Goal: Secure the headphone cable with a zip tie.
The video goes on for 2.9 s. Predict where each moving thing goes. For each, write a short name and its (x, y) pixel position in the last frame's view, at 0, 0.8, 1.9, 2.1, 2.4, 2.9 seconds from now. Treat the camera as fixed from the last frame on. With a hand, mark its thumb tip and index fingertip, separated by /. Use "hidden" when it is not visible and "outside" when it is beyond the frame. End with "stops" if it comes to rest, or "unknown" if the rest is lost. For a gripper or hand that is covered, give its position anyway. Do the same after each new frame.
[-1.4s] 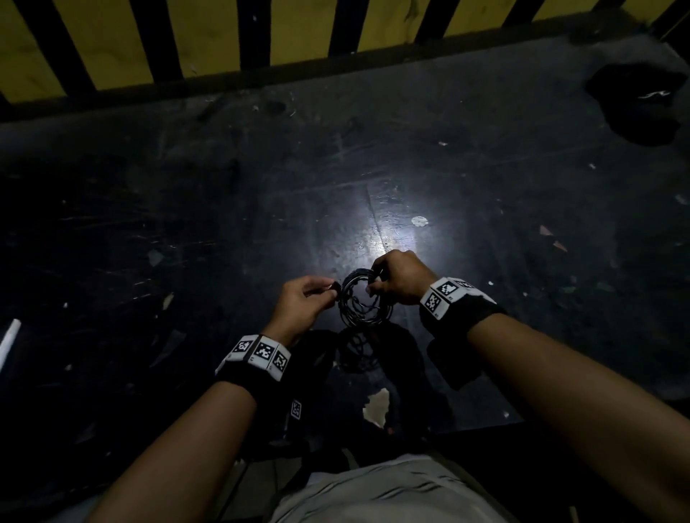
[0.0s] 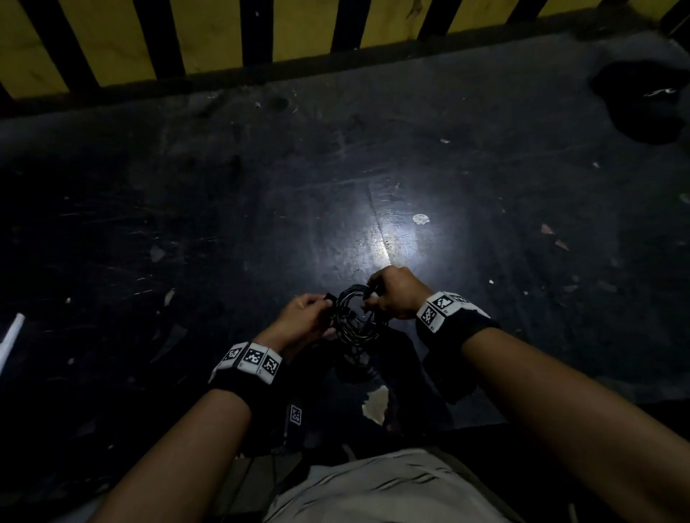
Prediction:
coiled black headphone cable: (357, 311) (359, 313) (351, 310) (345, 307) (340, 297) hidden
left hand: (330, 303)/(330, 301) (333, 306)/(347, 304) (341, 302)/(344, 310) (341, 295)/(340, 300) (335, 286)/(328, 286) unknown
right hand: (364, 303)/(368, 297) (364, 308)/(370, 300) (352, 304)/(359, 297) (352, 298)/(355, 291) (346, 289)/(348, 277) unknown

